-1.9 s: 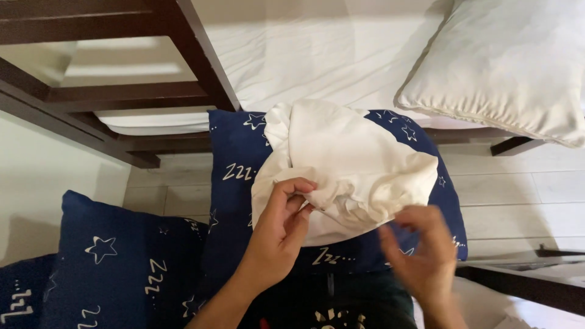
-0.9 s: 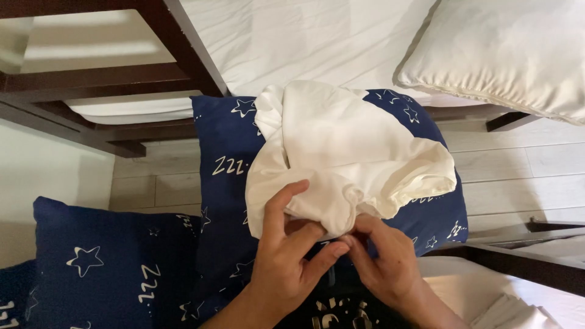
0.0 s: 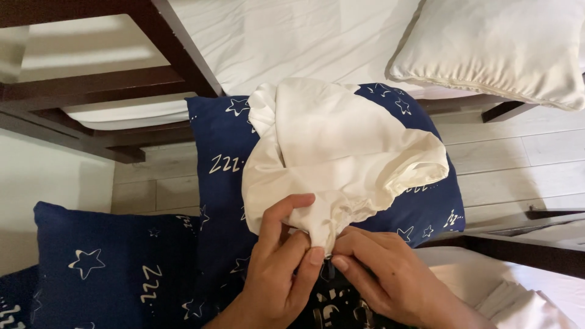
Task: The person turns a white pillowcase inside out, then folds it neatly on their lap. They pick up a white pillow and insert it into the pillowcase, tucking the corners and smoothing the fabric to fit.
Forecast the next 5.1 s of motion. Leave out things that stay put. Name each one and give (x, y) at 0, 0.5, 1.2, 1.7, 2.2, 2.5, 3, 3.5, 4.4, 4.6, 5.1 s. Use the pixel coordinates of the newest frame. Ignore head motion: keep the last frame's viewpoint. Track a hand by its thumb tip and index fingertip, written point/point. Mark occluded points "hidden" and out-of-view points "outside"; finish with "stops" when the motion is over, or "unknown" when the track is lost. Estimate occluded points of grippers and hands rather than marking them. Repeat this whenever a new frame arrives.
white pillowcase: (334, 160) (332, 164) (352, 215) outside (347, 224) (330, 179) (334, 176) (328, 171) (313, 113) (328, 55) (325, 190)
left hand: (322, 253)/(315, 258) (280, 276)/(274, 250) (137, 292)/(148, 288) outside (102, 154)/(74, 146) (211, 151)/(192, 132) (236, 210)/(222, 182) (232, 210)/(233, 195) (148, 109)/(127, 90) (64, 169)/(9, 169) (182, 314)/(184, 286)
right hand: (334, 262)/(337, 265) (354, 223)/(355, 228) (536, 254)/(568, 228) outside unknown

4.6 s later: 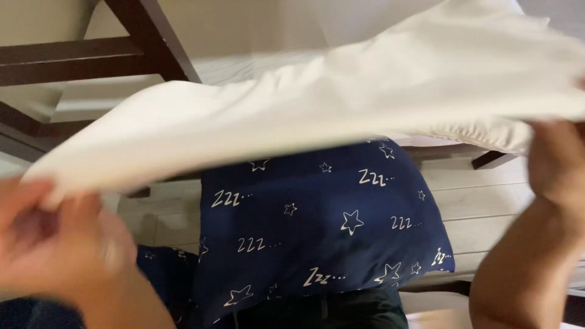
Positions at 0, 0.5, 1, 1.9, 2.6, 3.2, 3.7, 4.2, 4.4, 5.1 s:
white pillowcase: (306, 105) (314, 218) (303, 192) (296, 185) (301, 191) (301, 190) (307, 187) (306, 196) (308, 199) (311, 179)
left hand: (86, 192)/(46, 190) outside/(177, 307) (205, 201)/(186, 187) (202, 197)/(179, 183) (216, 207)/(194, 182) (211, 210)/(190, 187) (309, 214)/(291, 175) (242, 214)/(221, 186) (256, 259)/(229, 200) (215, 224)/(224, 201)
right hand: (538, 110)/(565, 72) (490, 266)/(482, 256) (399, 163)/(411, 137) (409, 158)/(404, 155) (399, 166)/(399, 165) (404, 169)/(401, 167) (363, 179)/(364, 154) (382, 196)/(385, 170) (396, 238)/(390, 194) (404, 195)/(399, 178)

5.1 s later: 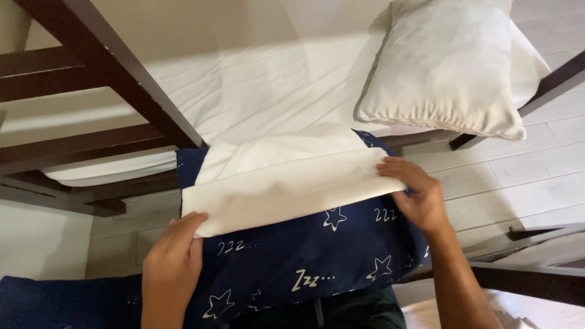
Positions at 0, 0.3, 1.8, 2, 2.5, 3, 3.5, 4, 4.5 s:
white pillowcase: (291, 183) (304, 226) (288, 199) (291, 208) (286, 205) (289, 203) (283, 208) (294, 205) (289, 200)
left hand: (192, 240)/(200, 215) (171, 315)/(153, 282) (149, 232)/(152, 224) (144, 226)/(139, 217) (270, 220)/(260, 195) (188, 241)/(186, 248) (175, 240)/(161, 233) (259, 218)/(231, 186) (205, 237)/(182, 217)
right hand: (388, 190)/(381, 173) (440, 225)/(456, 207) (418, 164)/(410, 161) (414, 159)/(411, 153) (312, 206)/(306, 170) (316, 239)/(280, 211) (301, 245)/(283, 211) (351, 180)/(359, 152) (359, 213)/(361, 188)

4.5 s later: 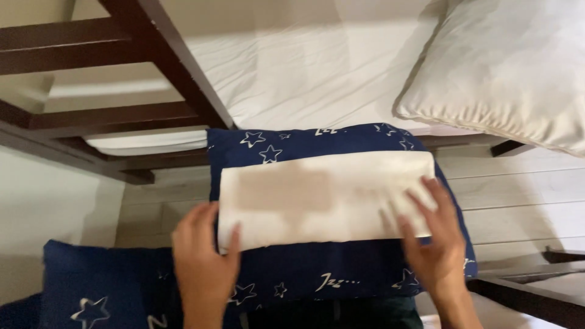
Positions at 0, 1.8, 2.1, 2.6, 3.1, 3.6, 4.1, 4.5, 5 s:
white pillowcase: (326, 199) (309, 258) (299, 267) (398, 277) (312, 226) (304, 219) (321, 231) (313, 236) (500, 324)
right hand: (401, 221)/(407, 194) (330, 229)/(326, 176) (341, 263)/(338, 221) (416, 252)/(415, 196) (362, 249)/(357, 224) (321, 231)/(314, 197) (330, 217)/(360, 176) (351, 232)/(354, 190) (478, 309)/(517, 267)

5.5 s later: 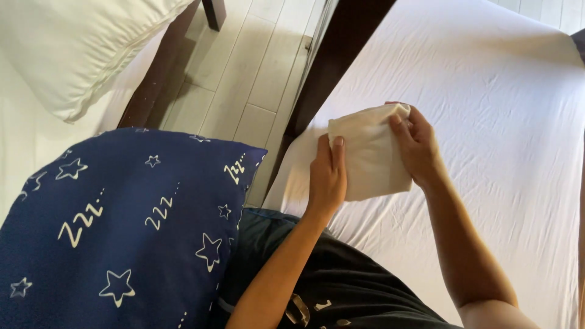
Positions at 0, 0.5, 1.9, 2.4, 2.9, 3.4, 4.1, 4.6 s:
white pillowcase: (370, 154) (361, 164) stops
white pillow: (82, 46) (82, 46) outside outside outside outside outside outside
left hand: (342, 141)/(342, 140) (321, 185)/(301, 162) outside outside outside outside outside outside
right hand: (395, 113)/(388, 105) (331, 159)/(325, 147) outside (120, 316)/outside (55, 142)/(20, 140) (105, 134)/(91, 117) outside outside

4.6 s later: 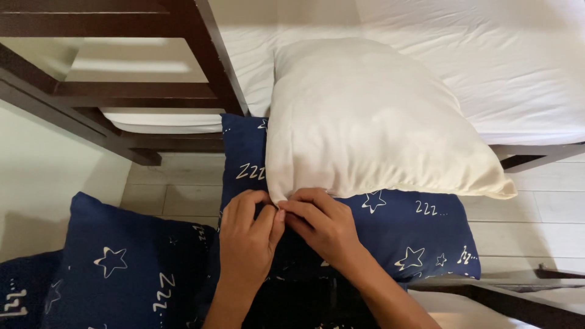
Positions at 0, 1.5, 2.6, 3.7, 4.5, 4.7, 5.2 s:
white pillow: (370, 123) (369, 126) (380, 131) (383, 128) (385, 122) (384, 121) (378, 122)
left hand: (283, 210)/(274, 211) (286, 208)/(296, 207) (265, 200)/(281, 188) (322, 218)/(313, 211) (334, 219)/(334, 202) (339, 227)/(334, 193) (353, 218)/(348, 194)
right hand: (287, 213)/(285, 202) (289, 226)/(297, 214) (331, 217)/(335, 218) (338, 218)/(340, 214) (344, 218)/(346, 216) (342, 220)/(345, 215) (357, 207)/(361, 202)

